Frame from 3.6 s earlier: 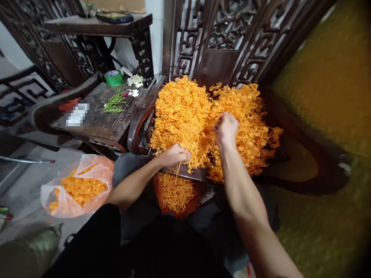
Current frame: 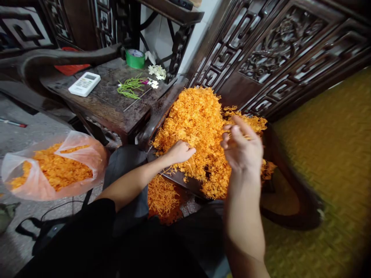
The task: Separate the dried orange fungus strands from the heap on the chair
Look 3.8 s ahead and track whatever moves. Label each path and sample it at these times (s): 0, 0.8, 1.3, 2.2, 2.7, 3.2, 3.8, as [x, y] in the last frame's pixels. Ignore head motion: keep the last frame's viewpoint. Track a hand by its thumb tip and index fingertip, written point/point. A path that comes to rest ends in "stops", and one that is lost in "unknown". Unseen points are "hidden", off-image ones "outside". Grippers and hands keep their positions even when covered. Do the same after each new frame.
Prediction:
orange branched fungus sprig: [188, 158] [183, 155] [190, 151] [194, 140] [147, 179] [148, 182] [150, 188]
right hand: [236, 126]/[235, 120] [189, 139]/[186, 134] [187, 150]/[193, 131] [225, 128]/[234, 128] [225, 129]/[231, 134] [217, 135]/[214, 134] unknown

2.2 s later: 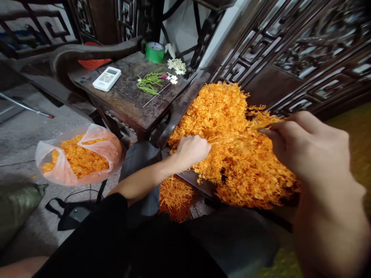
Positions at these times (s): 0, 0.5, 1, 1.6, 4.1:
orange branched fungus sprig: [216, 141] [164, 177] [164, 180] [166, 186] [166, 171]
left hand: [207, 145]/[200, 149] [182, 172]/[174, 179] [189, 168]/[181, 170] [187, 173]/[180, 176] [188, 151]/[181, 156]
right hand: [260, 129]/[269, 130] [254, 130]/[261, 136] [244, 137]/[239, 134] unknown

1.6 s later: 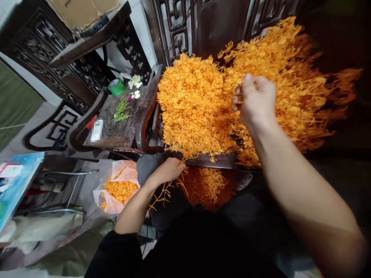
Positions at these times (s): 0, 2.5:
orange branched fungus sprig: [168, 185] [165, 172]
left hand: [183, 164]/[177, 171] [173, 145]/[172, 153]

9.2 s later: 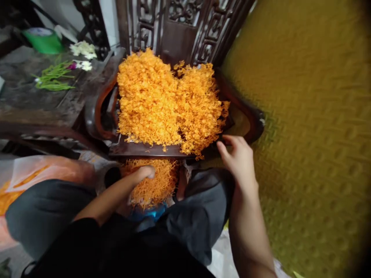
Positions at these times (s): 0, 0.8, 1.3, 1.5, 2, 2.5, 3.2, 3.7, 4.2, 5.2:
orange branched fungus sprig: hidden hidden hidden hidden hidden hidden [236, 102] [248, 95] [234, 93] [174, 85]
left hand: [162, 177]/[161, 173] [216, 125]/[214, 110] [210, 120]/[210, 112] [211, 113]/[209, 108] unknown
right hand: [221, 141]/[222, 135] [245, 93]/[235, 94] [231, 101]/[239, 96] [219, 120]/[227, 120] [218, 119]/[219, 115] [212, 127]/[214, 121] [248, 97]/[242, 94] [283, 76]/[272, 72] unknown

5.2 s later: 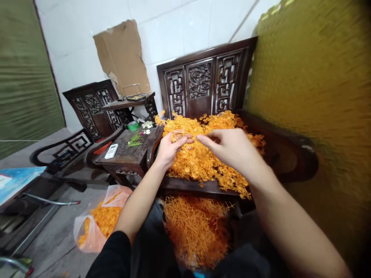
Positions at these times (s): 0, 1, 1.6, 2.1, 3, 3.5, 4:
orange branched fungus sprig: [187, 137] [168, 165] [194, 177] [193, 171] [181, 156] [188, 159] [186, 159]
left hand: [189, 138]/[184, 133] [167, 159]/[168, 160] [194, 162]/[189, 172] [195, 157]/[190, 157] [181, 151]/[177, 151] [187, 149]/[183, 156] [180, 155]/[174, 163]
right hand: [198, 134]/[200, 138] [177, 159]/[187, 163] [197, 162]/[201, 161] [195, 156]/[199, 154] [181, 142]/[187, 136] [183, 133]/[187, 141] unknown

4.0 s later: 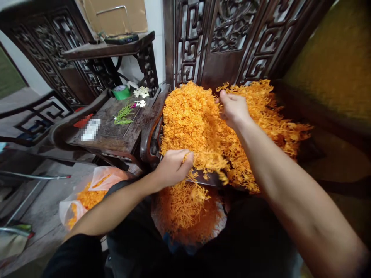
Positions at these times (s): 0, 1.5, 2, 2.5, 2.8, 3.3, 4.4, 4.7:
orange branched fungus sprig: [203, 162] [177, 160] [199, 161] [193, 161] [196, 158] [209, 162] [210, 180] [193, 155]
left hand: [193, 154]/[182, 167] [173, 150]/[168, 162] [197, 157]/[193, 166] [188, 148]/[180, 160] [189, 149]/[182, 160] [207, 167]/[200, 177] [200, 163]/[193, 176] [185, 144]/[178, 157]

